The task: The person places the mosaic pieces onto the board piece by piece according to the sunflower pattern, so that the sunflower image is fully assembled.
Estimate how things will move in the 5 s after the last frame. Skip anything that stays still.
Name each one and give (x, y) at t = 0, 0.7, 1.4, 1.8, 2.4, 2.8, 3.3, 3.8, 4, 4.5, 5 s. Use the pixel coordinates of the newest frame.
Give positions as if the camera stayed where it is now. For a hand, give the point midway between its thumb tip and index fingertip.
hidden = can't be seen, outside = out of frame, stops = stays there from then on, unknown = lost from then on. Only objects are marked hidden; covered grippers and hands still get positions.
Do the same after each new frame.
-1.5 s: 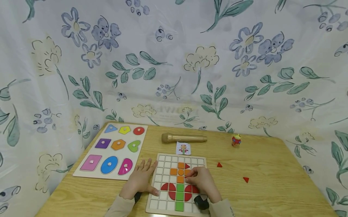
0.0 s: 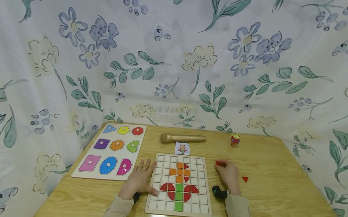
small red triangle mosaic piece: (219, 163) (202, 161) (174, 176) (174, 178) stops
small red triangle mosaic piece: (245, 179) (245, 179) (245, 179) (245, 179) (245, 179) (245, 179) (245, 178) (245, 178) (245, 175) (218, 166) hidden
right hand: (213, 164) (195, 163) (169, 178) (169, 180) (169, 177) (200, 161) (239, 164) (243, 176) (240, 175) (214, 168) unknown

